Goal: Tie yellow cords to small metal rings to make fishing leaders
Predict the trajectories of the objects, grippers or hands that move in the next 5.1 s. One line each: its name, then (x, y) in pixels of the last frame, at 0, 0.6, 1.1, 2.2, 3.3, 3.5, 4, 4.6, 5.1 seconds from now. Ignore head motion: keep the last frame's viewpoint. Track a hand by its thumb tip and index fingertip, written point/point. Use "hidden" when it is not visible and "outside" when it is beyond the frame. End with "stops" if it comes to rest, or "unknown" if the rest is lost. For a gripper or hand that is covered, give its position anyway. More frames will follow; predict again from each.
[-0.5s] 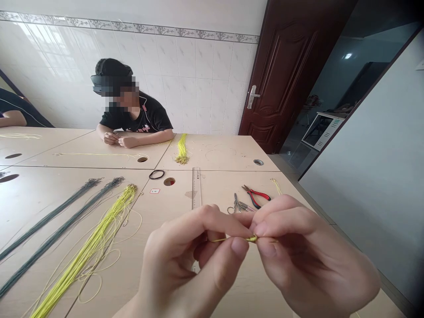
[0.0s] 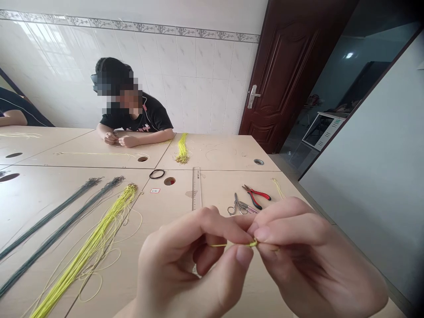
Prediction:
left hand: (240, 237)/(247, 254) (237, 242)/(248, 262) (235, 238)/(243, 260) (223, 243)/(240, 259) (225, 241)/(242, 257) (225, 245)/(242, 263) unknown
right hand: (252, 247)/(257, 239) (253, 245)/(254, 240) (252, 248)/(253, 240) (249, 257)/(252, 259) (271, 257)/(256, 254) (274, 261)/(258, 257) (262, 260)/(255, 245) (285, 264)/(254, 248) (267, 265)/(254, 251)

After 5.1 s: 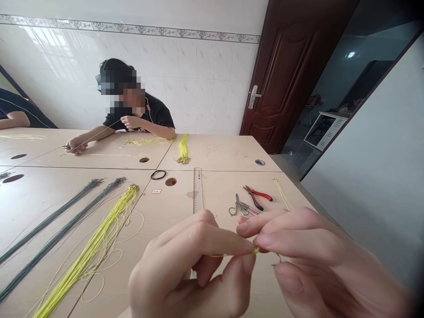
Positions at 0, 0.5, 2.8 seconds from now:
yellow cord with metal hook: (256, 251) (256, 251) (247, 236)
left hand: (226, 249)/(248, 262) (225, 250)/(250, 264) (224, 228)/(233, 252)
right hand: (271, 265)/(257, 251) (281, 258)/(256, 247) (259, 237)/(247, 240)

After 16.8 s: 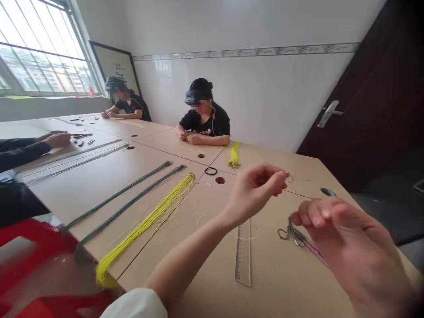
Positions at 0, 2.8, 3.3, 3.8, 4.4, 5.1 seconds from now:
yellow cord with metal hook: (255, 225) hidden hidden outside outside (266, 309)

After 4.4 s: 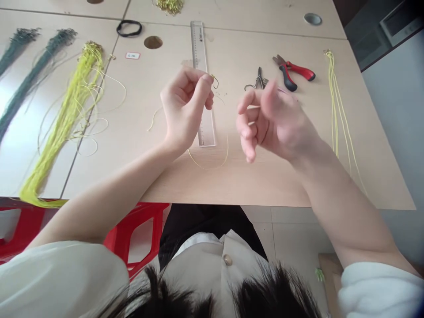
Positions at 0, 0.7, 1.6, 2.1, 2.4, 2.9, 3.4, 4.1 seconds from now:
yellow cord with metal hook: (212, 166) (225, 152) (213, 158) (218, 173) (218, 159) (216, 158) (216, 152) (216, 155)
small bunch of yellow cords: (339, 115) (339, 115) (339, 115) (339, 115) (339, 115) (357, 125) (359, 139) (362, 145)
left hand: (207, 82)/(210, 94) (207, 86)/(206, 98) (232, 94)/(229, 107) (237, 104)/(232, 118) (241, 110)/(234, 124) (243, 118)/(236, 131) (243, 116)/(232, 131) (240, 114)/(231, 129)
right hand: (253, 86)/(239, 126) (181, 261)/(176, 238) (332, 273)/(284, 258) (308, 226)/(307, 253) (323, 183)/(274, 214) (338, 172)/(331, 160) (342, 119)/(345, 105) (385, 104)/(375, 91)

